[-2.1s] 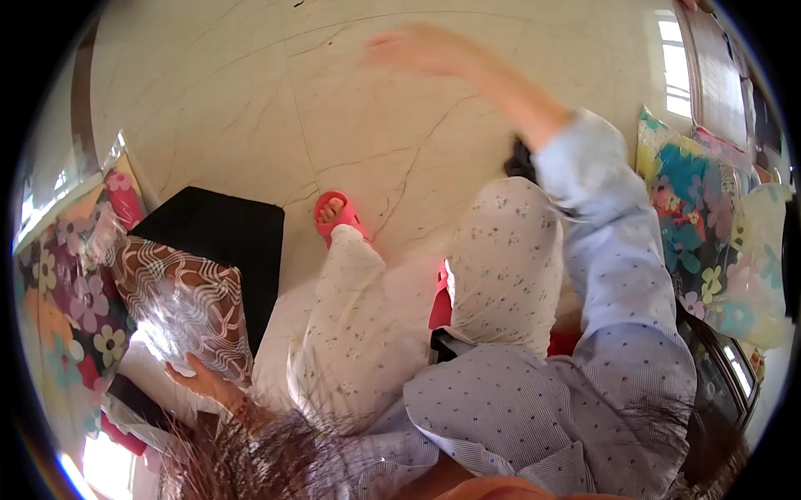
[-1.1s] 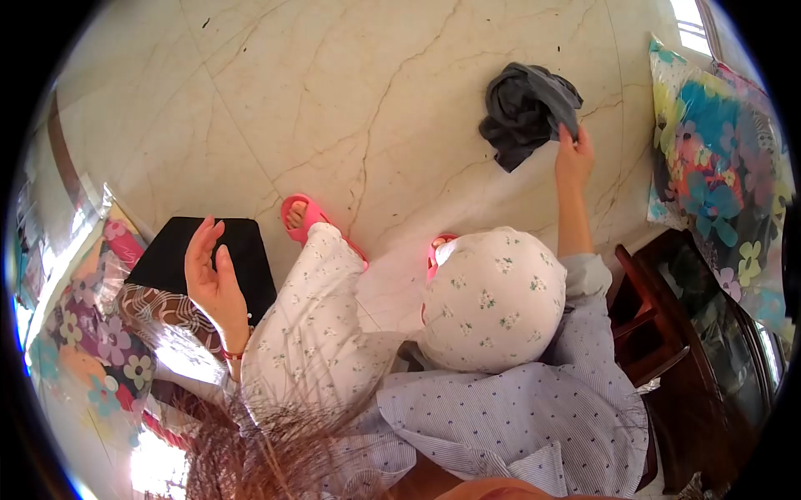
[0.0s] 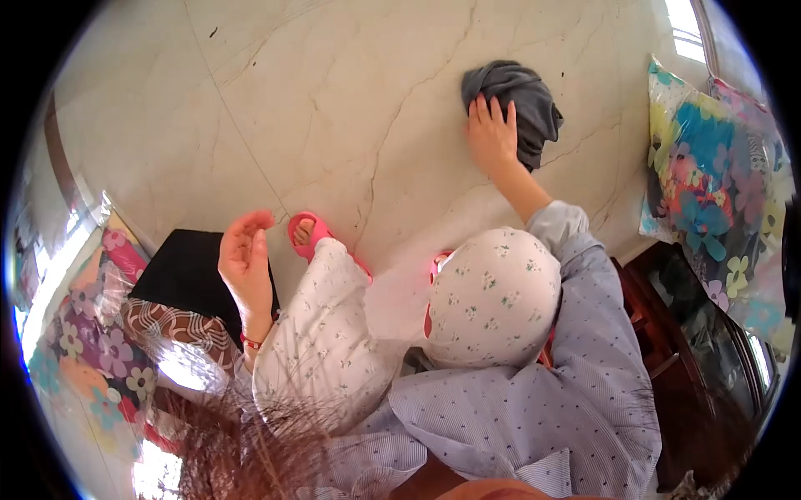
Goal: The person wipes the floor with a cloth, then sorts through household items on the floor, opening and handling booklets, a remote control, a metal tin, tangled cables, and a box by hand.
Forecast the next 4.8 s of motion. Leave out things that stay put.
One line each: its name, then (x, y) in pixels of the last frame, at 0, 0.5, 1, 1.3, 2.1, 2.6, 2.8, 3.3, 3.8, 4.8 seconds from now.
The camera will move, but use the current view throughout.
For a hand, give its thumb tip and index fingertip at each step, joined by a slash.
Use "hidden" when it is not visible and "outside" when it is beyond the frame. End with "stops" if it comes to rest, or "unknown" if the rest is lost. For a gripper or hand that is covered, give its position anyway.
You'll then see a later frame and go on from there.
dark gray cloth: (513, 107) (510, 95) (483, 114) (511, 120) (536, 83) (397, 44) (539, 56) (381, 22) outside outside
left hand: (254, 232)/(252, 214) (268, 226)/(268, 207) (276, 216)/(278, 200) (282, 210)/(283, 193) (259, 229)/(258, 217) (271, 168)/(237, 141) (265, 157)/(224, 129) (269, 155)/(228, 130) (266, 164)/(224, 130) (256, 176)/(214, 153)
right hand: (470, 126)/(474, 102) (468, 99)/(470, 77) (477, 143)/(468, 118) (523, 139)/(527, 118) (506, 104)/(518, 81) (414, 38)/(417, 9) (546, 65)/(554, 42) (369, 60)/(373, 34) outside (549, 14)/outside

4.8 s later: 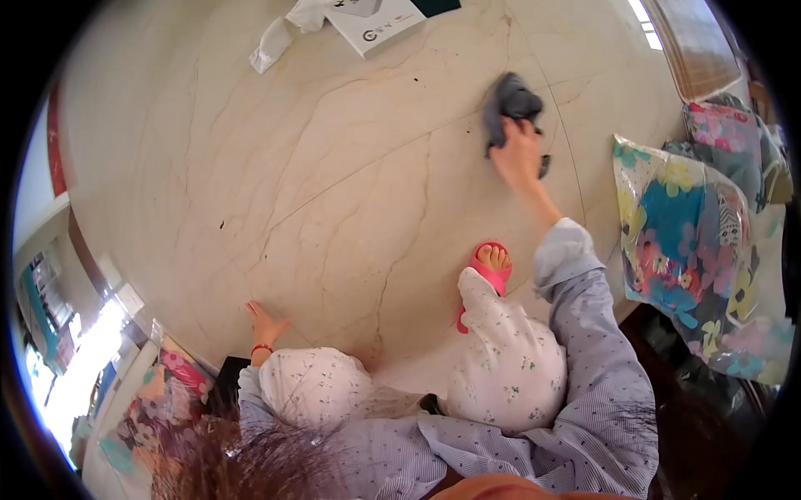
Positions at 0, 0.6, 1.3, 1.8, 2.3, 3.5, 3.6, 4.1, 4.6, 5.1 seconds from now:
dark gray cloth: (514, 112) (390, 141) (474, 53) (306, 184) (301, 90) (248, 267) (288, 281) (192, 234) (271, 330) (313, 268)
left hand: (286, 320)/(248, 302) (273, 296)/(236, 275) (287, 301)/(246, 284) (291, 305)/(250, 284) (293, 303)/(252, 281) (293, 336)/(269, 332) (316, 366)/(298, 359) (362, 416)/(355, 411) (363, 419)/(355, 415) (488, 460)/(498, 451)
right hand: (498, 147)/(503, 119) (406, 148)/(398, 114) (464, 85)/(474, 58) (332, 206)/(310, 187) (321, 102)/(303, 66) (264, 258)/(242, 270) (306, 266)/(283, 286) (185, 239)/(169, 228) (280, 319)/(276, 336) (323, 238)/(313, 269)

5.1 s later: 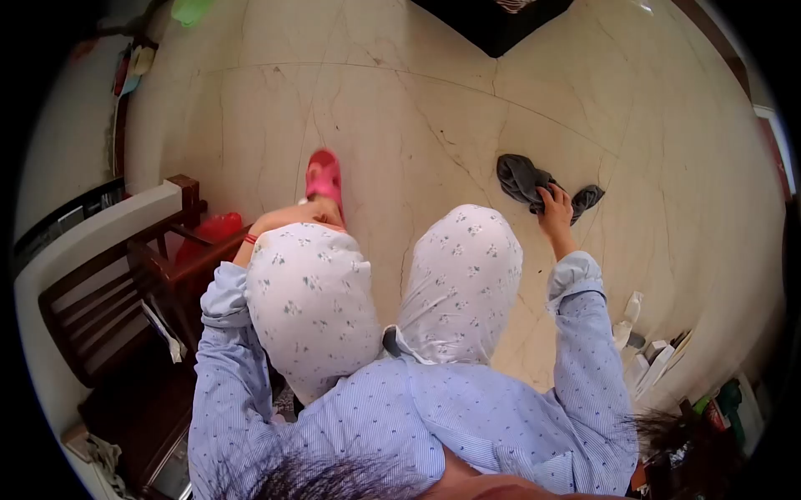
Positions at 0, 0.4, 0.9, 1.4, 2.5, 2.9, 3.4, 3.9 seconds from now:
dark gray cloth: (536, 185) (530, 182) (403, 14) (385, 86) (312, 127) (489, 198) (405, 192) (539, 219)
left hand: (343, 246)/(335, 248) (352, 214)/(367, 219) (327, 200)/(343, 199) (320, 205)/(334, 196) (314, 214)/(325, 208) (326, 217)/(336, 212) (329, 216)/(338, 212) (338, 216)/(345, 214)
right hand: (541, 212)/(537, 189) (547, 202)/(549, 181) (412, 15)/outside (403, 100)/(380, 86) (326, 111)/(311, 109) (504, 215)/(487, 208) (384, 229)/(374, 229) (529, 247)/(523, 237)

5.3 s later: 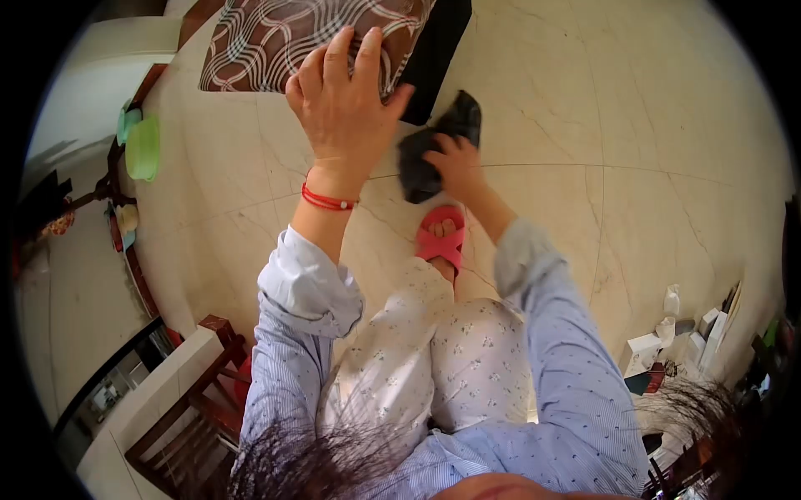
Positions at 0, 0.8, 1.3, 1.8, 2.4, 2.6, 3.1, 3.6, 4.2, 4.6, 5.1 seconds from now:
dark gray cloth: (438, 150) (574, 184) (586, 175) (575, 181) (578, 187) (580, 186) (485, 83) (323, 32) (590, 67) (625, 52) (633, 77)
black cube stool with brown patterned top: (344, 52) (269, 163) (270, 166) (270, 166) (269, 162) (255, 179) (332, 211) stops
left hand: (397, 83)/(380, 35) (176, 234)/(173, 208) (503, 268)/(520, 250) (513, 306)/(518, 292) (364, 157)/(360, 151) (343, 182)/(338, 180) (452, 96)/(447, 78) (321, 31)/(307, 31) (587, 79)/(594, 69) (614, 33)/(614, 20) (630, 87)/(642, 73)
right hand: (443, 172)/(426, 159) (577, 200)/(578, 178) (568, 198)/(566, 169) (569, 203)/(573, 172) (580, 211)/(577, 184) (589, 204)/(586, 179) (519, 77)/(512, 40) (578, 140)/(595, 111) (591, 136)/(605, 116) (600, 209)/(621, 208) (580, 205)/(606, 202)

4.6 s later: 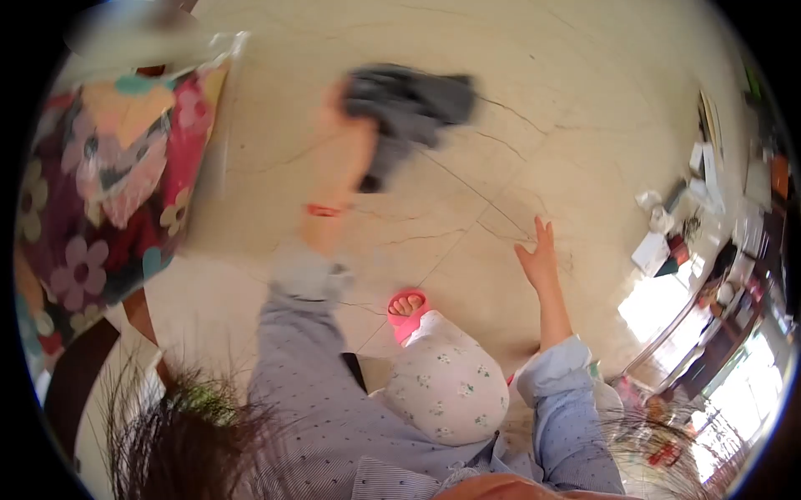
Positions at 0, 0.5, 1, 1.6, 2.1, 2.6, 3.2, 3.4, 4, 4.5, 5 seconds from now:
dark gray cloth: (400, 110) (460, 77) (620, 168) (626, 130) (623, 279) (509, 134) (592, 257) (441, 143) (575, 274) (588, 283) (590, 268)
left hand: (366, 110)/(347, 77) (447, 92)/(443, 59) (564, 156)/(593, 139) (595, 117)/(616, 114) (585, 251)/(602, 258) (467, 137)/(481, 110) (540, 245)/(560, 228) (398, 169)/(395, 144) (546, 300)/(557, 279) (550, 314)/(548, 287) (551, 305)/(576, 294)
right hand: (519, 244)/(539, 215) (499, 261)/(522, 220) (576, 285)/(576, 263) (585, 351)/(587, 342) (592, 345)/(594, 336) (587, 359)/(588, 351) (590, 355)/(589, 346) (592, 352)/(592, 343) (596, 350)/(597, 342) (610, 346)/(611, 338) (639, 295)/(656, 283)

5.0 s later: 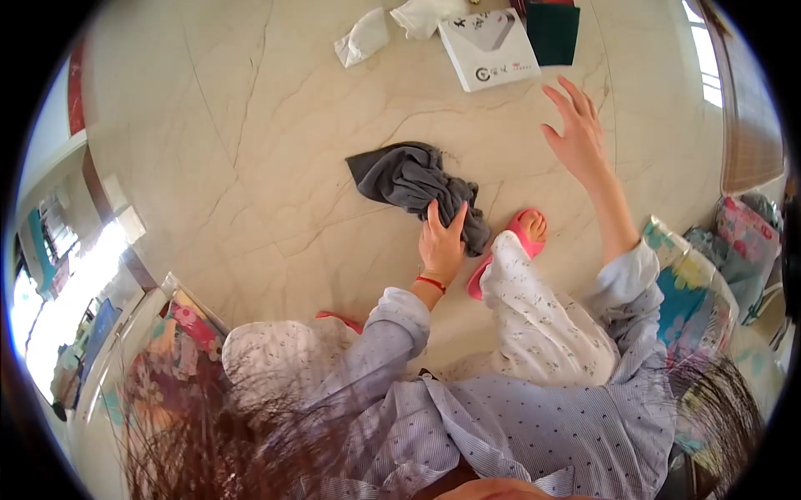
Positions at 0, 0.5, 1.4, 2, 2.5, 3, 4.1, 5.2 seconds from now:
dark gray cloth: (416, 185) (327, 105) (286, 67) (290, 23) (295, 10) stops
gray remote control: outside outside outside outside outside outside (650, 63) (672, 22)
dark green booklet: (552, 34) (552, 34) (552, 34) (552, 34) (552, 34) (552, 34) (552, 34) outside
left hand: (454, 240)/(465, 207) (370, 119)/(336, 94) (314, 81)/(302, 51) (285, 54)/(301, 8) outside outside outside outside
right hand: (547, 125)/(545, 87) (522, 74)/(471, 24) (516, 76)/(475, 27) (514, 94)/(479, 36) (458, 12)/outside outside (649, 80)/(647, 83) outside

